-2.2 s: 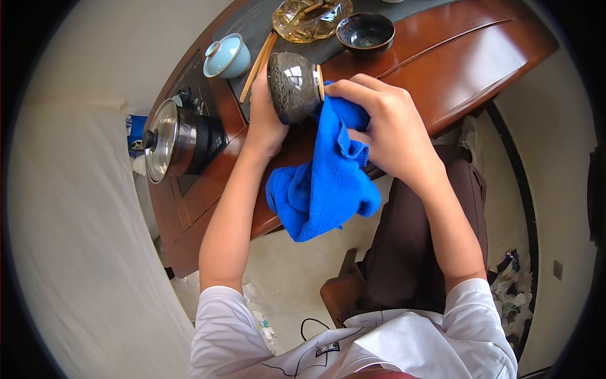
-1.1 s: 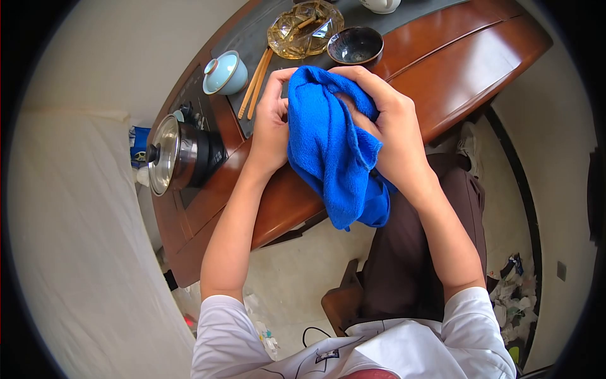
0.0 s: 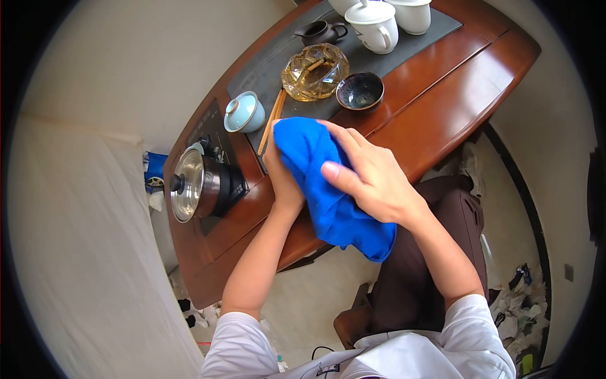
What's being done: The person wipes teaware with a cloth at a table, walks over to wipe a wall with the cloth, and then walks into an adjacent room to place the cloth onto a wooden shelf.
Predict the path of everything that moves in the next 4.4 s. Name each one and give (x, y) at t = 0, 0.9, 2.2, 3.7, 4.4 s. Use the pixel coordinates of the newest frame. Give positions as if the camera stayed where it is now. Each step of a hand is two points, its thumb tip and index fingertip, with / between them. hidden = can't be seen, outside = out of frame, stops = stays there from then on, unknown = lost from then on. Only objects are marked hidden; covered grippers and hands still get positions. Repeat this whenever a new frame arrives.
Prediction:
blue cloth: (327, 189) (332, 180) (351, 202) (344, 197) (339, 192)
speckled gray-brown tea bowl: hidden (288, 144) (302, 139) (299, 125) (316, 110)
left hand: (302, 135)/(296, 130) (310, 138)/(294, 118) (299, 130)/(294, 120) (296, 121)/(293, 107) (314, 128)/(304, 118)
right hand: (324, 169)/(330, 125) (314, 176)/(340, 143) (303, 167)/(322, 149) (312, 145)/(325, 146) (325, 127)/(328, 133)

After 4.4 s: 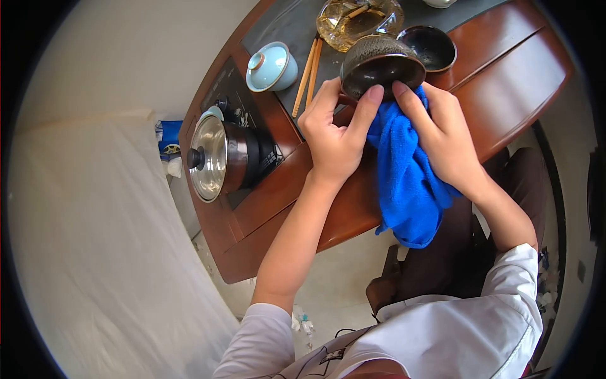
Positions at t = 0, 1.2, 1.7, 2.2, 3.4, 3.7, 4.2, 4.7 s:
blue cloth: (407, 175) (398, 180) (403, 189) (411, 180) (449, 161) (445, 163) (449, 213) (440, 225)
speckled gray-brown tea bowl: (382, 68) (353, 104) (364, 109) (363, 83) (360, 98) stops
glossy black tea bowl: (432, 47) (432, 47) (432, 47) (432, 47) (432, 47) (430, 52) (421, 96) (380, 112)
left hand: (376, 91)/(360, 76) (356, 96)/(343, 69) (352, 90)/(326, 55) (339, 91)/(337, 69) (302, 81)/(319, 79) (320, 89)/(336, 91) (337, 128)/(370, 95) (361, 131)/(371, 88)
right hand: (394, 93)/(392, 97) (375, 126)/(388, 84) (385, 108)/(388, 85) (392, 101)/(398, 74) (432, 94)/(440, 71) (439, 84)/(447, 76) (446, 163)/(466, 139) (421, 175)/(426, 151)

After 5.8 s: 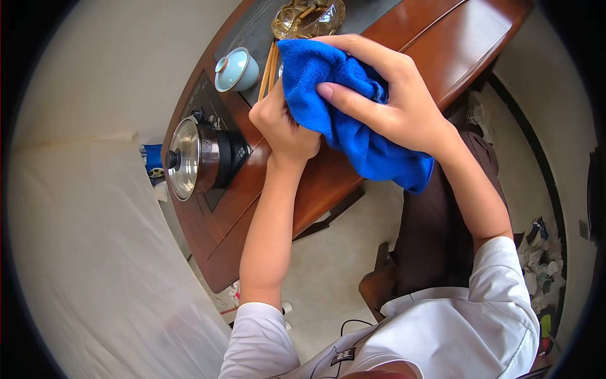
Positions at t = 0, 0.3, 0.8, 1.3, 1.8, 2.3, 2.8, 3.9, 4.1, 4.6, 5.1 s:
blue cloth: (350, 118) (360, 112) (393, 104) (387, 100) (423, 83) (374, 88) (383, 109) (386, 93) (389, 89) (363, 94) (388, 100)
glossy black tea bowl: hidden hidden (331, 94) (310, 89) (329, 86) (313, 100) (332, 86) (336, 75) (327, 71) (304, 61) hidden
left hand: (330, 83)/(308, 58) (328, 93)/(314, 75) (300, 91)/(323, 74) (286, 94)/(312, 68) (305, 89)/(302, 62) (339, 96)/(319, 83) (345, 95)/(332, 78) (348, 77)/(329, 92) (351, 84)/(337, 91) (324, 67)/(333, 88) (346, 99)/(339, 99)
right hand: (325, 87)/(316, 42) (345, 65)/(331, 40) (382, 12)/outside (395, 118)/outside outside (358, 91)/(349, 2) (367, 87)/(347, 47) (379, 47)/(362, 13) (386, 59)/(364, 30) (353, 59)/(353, 32) (379, 68)/(365, 48)

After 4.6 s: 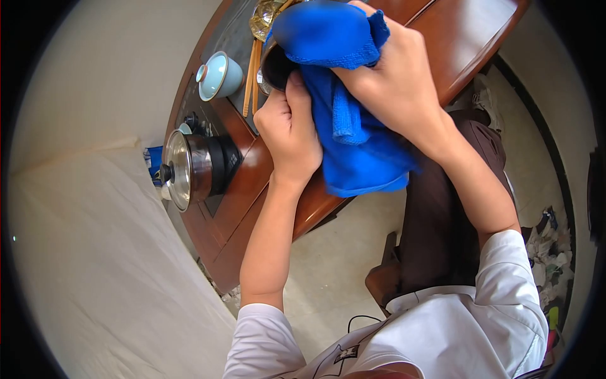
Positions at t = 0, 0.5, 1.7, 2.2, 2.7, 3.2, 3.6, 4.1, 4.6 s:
blue cloth: (346, 99) (373, 108) (385, 99) (386, 94) (386, 95) (384, 94) (338, 90) (363, 95) (389, 98)
glossy black tea bowl: (278, 64) hidden (354, 115) (356, 114) (354, 111) (356, 112) (270, 83) (301, 70) (331, 60)
left hand: (297, 72)/(314, 92) (331, 102)/(323, 101) (355, 100)/(333, 129) (351, 95)/(334, 129) (366, 106)/(343, 129) (350, 95)/(339, 131) (294, 86)/(319, 111) (338, 92)/(338, 103) (336, 95)/(327, 98)
right hand: (330, 59)/(327, 26) (360, 68)/(340, 46) (384, 77)/(356, 51) (382, 77)/(353, 48) (380, 76)/(349, 49) (381, 72)/(351, 39) (334, 67)/(325, 21) (368, 68)/(349, 33) (381, 65)/(375, 13)

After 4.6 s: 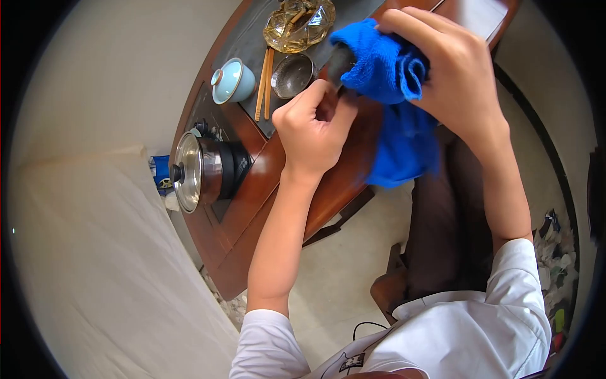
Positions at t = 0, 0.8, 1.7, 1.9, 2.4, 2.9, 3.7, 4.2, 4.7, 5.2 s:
blue cloth: (396, 95) (364, 115) (389, 108) (385, 106) (387, 105) (388, 143) (364, 106) (271, 16) (270, 31) (198, 41)
speckled gray-brown tea bowl: (294, 76) (294, 76) (294, 76) (294, 76) (294, 76) (294, 76) (245, 43) (214, 26) hidden hidden
glossy black tea bowl: (342, 64) (312, 72) (252, 66) (274, 68) (287, 72) (287, 69) (280, 79) (195, 16) hidden hidden
left hand: (347, 95)/(339, 99) (307, 85)/(318, 89) (251, 78)/(256, 100) (266, 79)/(262, 102) (262, 70)/(262, 99) (246, 81)/(276, 102) (238, 92)/(261, 99) (232, 93)/(255, 103) (241, 82)/(268, 97) (247, 81)/(269, 100)
right hand: (388, 66)/(382, 20) (358, 93)/(363, 85) (367, 75)/(392, 65) (367, 72)/(390, 64) (366, 65)/(380, 42) (391, 90)/(365, 72) (288, 114)/(266, 76) (197, 39)/(191, 24) (238, 49)/(233, 33) (174, 64)/(175, 37)

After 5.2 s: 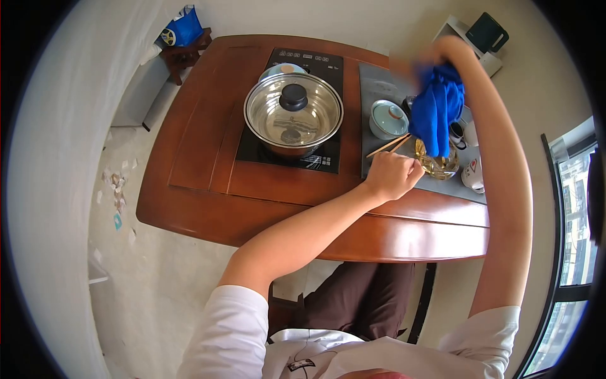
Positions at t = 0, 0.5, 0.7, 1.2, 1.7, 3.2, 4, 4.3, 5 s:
blue cloth: (436, 106) (286, 90) (285, 98) (286, 97) (282, 100) (438, 224) (427, 207) (431, 205) (435, 227)
light blue saucer: (284, 70) hidden hidden hidden hidden (456, 171) hidden hidden (430, 213)
left hand: (419, 162)/(405, 176) (421, 166)/(421, 167) (425, 164)/(427, 160) (424, 166)/(424, 161) (423, 172)/(422, 168) (428, 162)/(430, 163) (427, 180)/(416, 183) (429, 177)/(415, 179) (444, 200)/(433, 198)
right hand: (423, 91)/(428, 69) (278, 51)/(293, 50) (272, 53)/(287, 50) (273, 56)/(286, 48) (270, 58)/(283, 44) (463, 180)/(448, 159) (441, 179)/(448, 180) (423, 203)/(449, 185) (416, 230)/(450, 202)

